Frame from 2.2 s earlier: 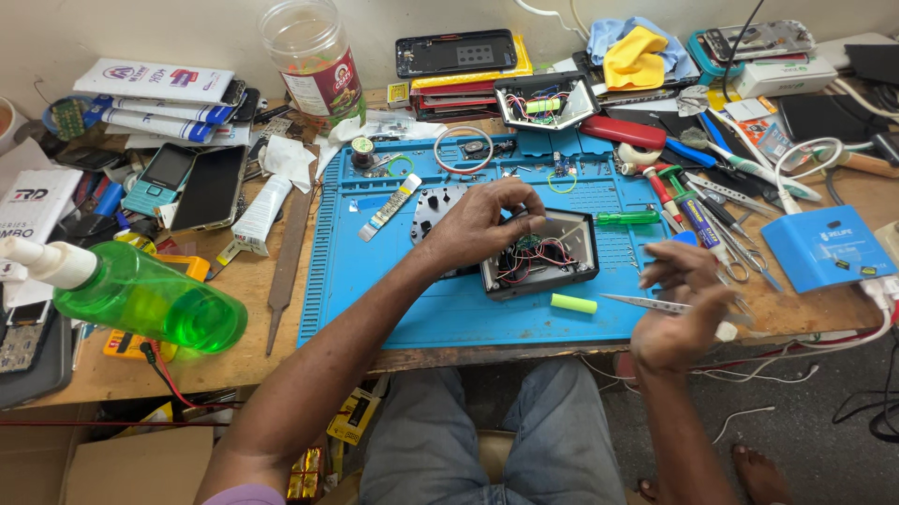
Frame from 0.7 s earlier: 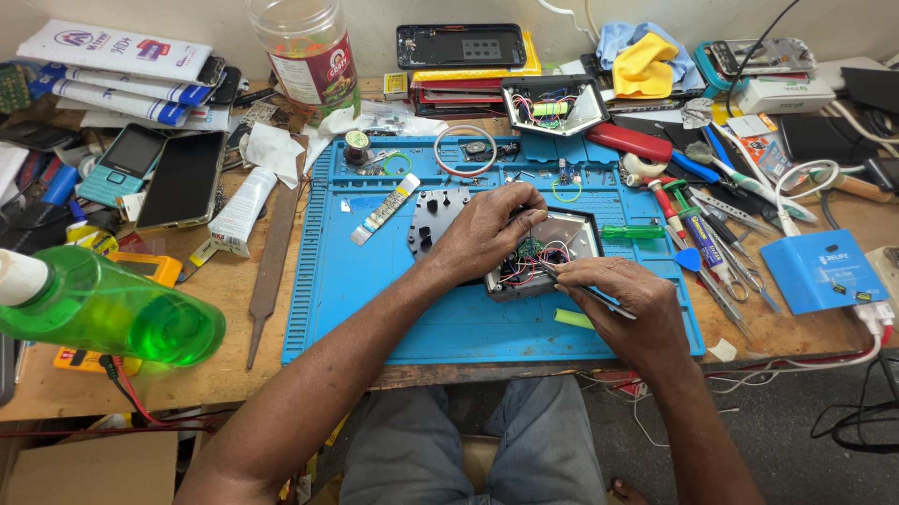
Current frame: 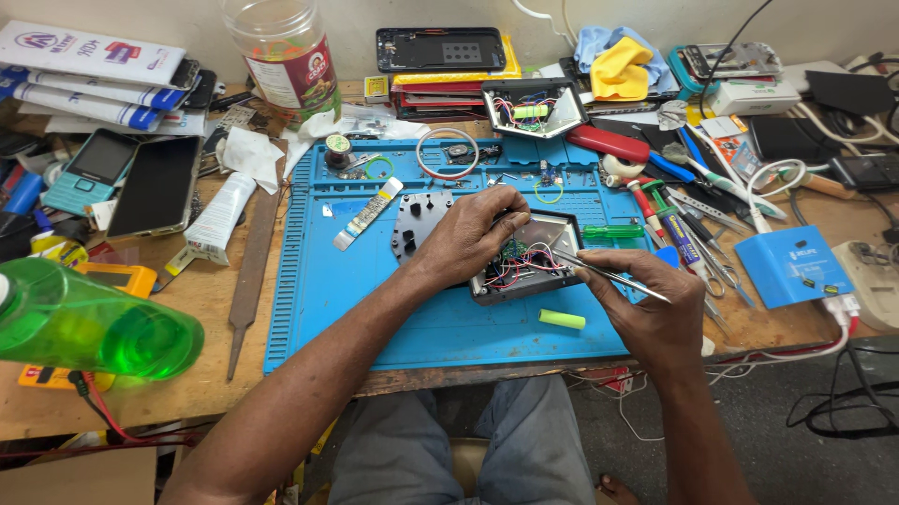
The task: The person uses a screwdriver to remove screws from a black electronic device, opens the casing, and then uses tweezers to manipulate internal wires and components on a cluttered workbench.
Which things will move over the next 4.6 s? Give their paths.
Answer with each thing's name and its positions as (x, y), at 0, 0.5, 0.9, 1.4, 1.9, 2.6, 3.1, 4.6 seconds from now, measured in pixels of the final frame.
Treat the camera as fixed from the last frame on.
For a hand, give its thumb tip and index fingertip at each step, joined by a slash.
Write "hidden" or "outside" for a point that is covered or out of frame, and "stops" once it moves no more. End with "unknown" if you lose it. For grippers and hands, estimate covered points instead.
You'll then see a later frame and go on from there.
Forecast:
silver metal tweezers: (611, 276) (610, 264) (610, 265) (584, 282) (593, 292) (571, 297) (610, 281) (584, 309)
right hand: (583, 274)/(588, 253) (580, 263)/(584, 250) (584, 262)/(589, 245) (557, 282)/(558, 260) (559, 294)/(562, 272) (535, 302)/(539, 282) (569, 275)/(580, 264) (551, 301)/(558, 289)

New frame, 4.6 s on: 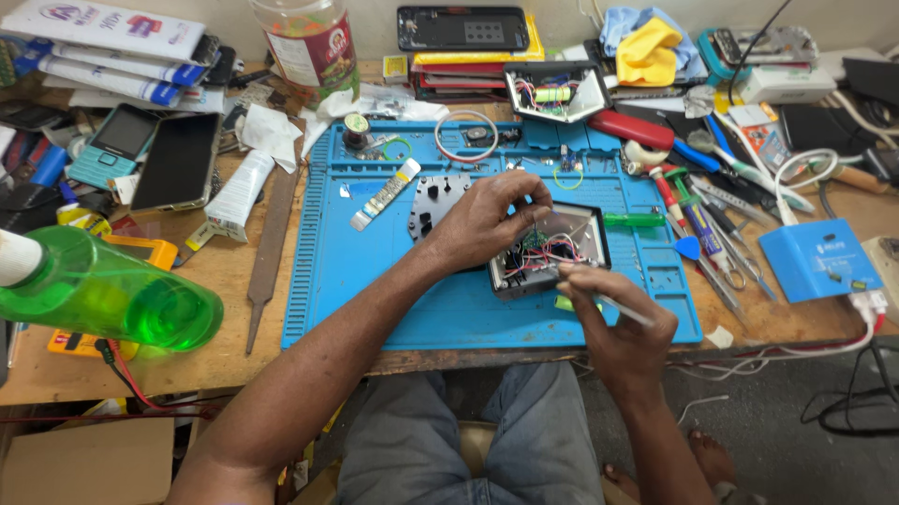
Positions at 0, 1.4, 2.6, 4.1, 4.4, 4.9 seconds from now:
silver metal tweezers: (604, 297) (601, 262) hidden hidden hidden (769, 277)
small thin metal blade tool: hidden hidden hidden hidden (766, 338) (674, 306)
left hand: (548, 213)/(542, 208) (512, 234)/(545, 218) (543, 256)/(547, 246) (542, 252)/(546, 246) (548, 253)/(556, 246) (552, 252)/(561, 244)
right hand: (570, 288)/(579, 276) (565, 253)/(575, 252) (746, 263)/(757, 244) (793, 331)/(787, 307) (785, 350)/(784, 324) (684, 364)/(692, 338)

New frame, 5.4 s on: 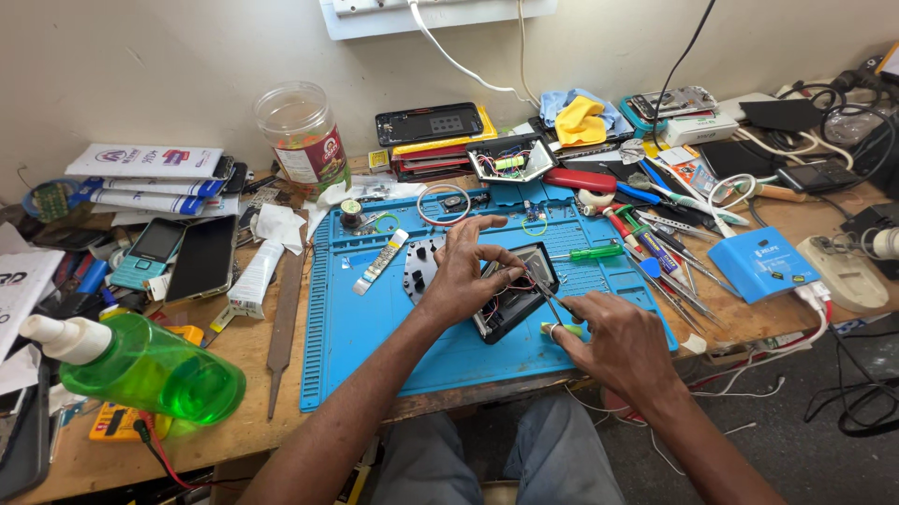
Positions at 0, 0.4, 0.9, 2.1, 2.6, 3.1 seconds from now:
small thin metal blade tool: (546, 299) (541, 296) (539, 289) (541, 275) (539, 276) (541, 282)
right hand: (551, 333)/(566, 305) (545, 329)/(558, 302) (543, 321)/(556, 290) (538, 322)/(555, 280) (538, 318)/(555, 291) (543, 308)/(550, 282)

